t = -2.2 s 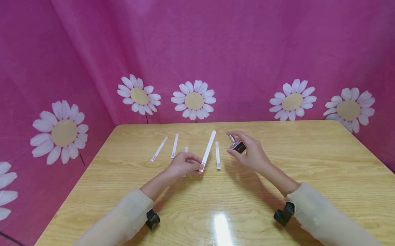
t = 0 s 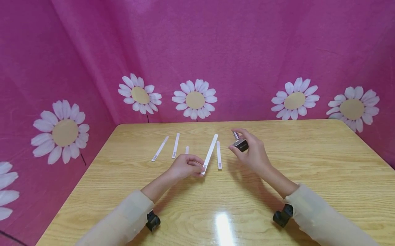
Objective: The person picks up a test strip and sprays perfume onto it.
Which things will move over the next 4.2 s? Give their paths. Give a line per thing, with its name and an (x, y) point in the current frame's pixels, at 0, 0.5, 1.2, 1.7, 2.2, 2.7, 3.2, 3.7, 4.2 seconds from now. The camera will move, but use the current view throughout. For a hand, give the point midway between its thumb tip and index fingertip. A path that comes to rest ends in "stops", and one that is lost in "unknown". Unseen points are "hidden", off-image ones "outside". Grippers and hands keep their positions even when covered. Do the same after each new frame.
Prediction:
small glass perfume bottle: (241, 143) (248, 146) (256, 147) (260, 146) (260, 147) (261, 147) (262, 147) (263, 148) (265, 150)
white paper test strip: (210, 154) (206, 148) (202, 145) stops
white paper test strip: (219, 155) (219, 155) (219, 155) (219, 155) (219, 155) (219, 155) (220, 154) (220, 153) (238, 161)
left hand: (207, 165) (205, 160) (204, 154) (203, 153) (203, 154) (216, 158) (225, 161) stops
right hand: (232, 138) (239, 140) (246, 140) (251, 140) (251, 140) (252, 140) (253, 141) (254, 142) (255, 143)

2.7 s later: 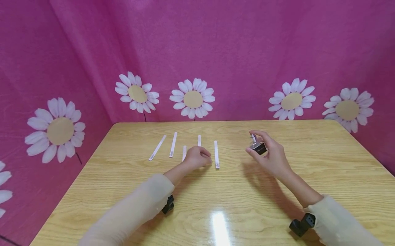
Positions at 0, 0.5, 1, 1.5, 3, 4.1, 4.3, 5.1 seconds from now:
small glass perfume bottle: (259, 147) (259, 147) (261, 148) (262, 149) (269, 150) (262, 148) (259, 148) (243, 145)
white paper test strip: (217, 154) (217, 154) (218, 152) (235, 160) (234, 168) (222, 164) (217, 159) (214, 155)
left hand: (213, 158) (222, 161) (222, 161) (219, 161) (219, 164) (214, 169) (213, 166) (212, 163)
right hand: (249, 140) (250, 141) (251, 141) (253, 142) (259, 143) (252, 142) (249, 141) (234, 140)

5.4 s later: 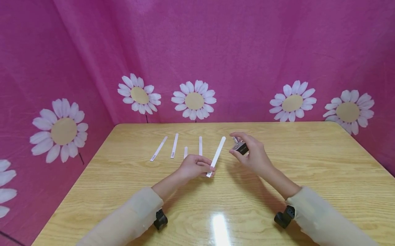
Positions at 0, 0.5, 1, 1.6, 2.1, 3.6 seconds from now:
small glass perfume bottle: (241, 147) (242, 149) (246, 149) (248, 154) (249, 153) (250, 158)
left hand: (215, 165) (215, 165) (217, 163) (215, 159) (216, 156) (218, 165)
right hand: (231, 142) (232, 144) (237, 144) (242, 151) (244, 150) (247, 157)

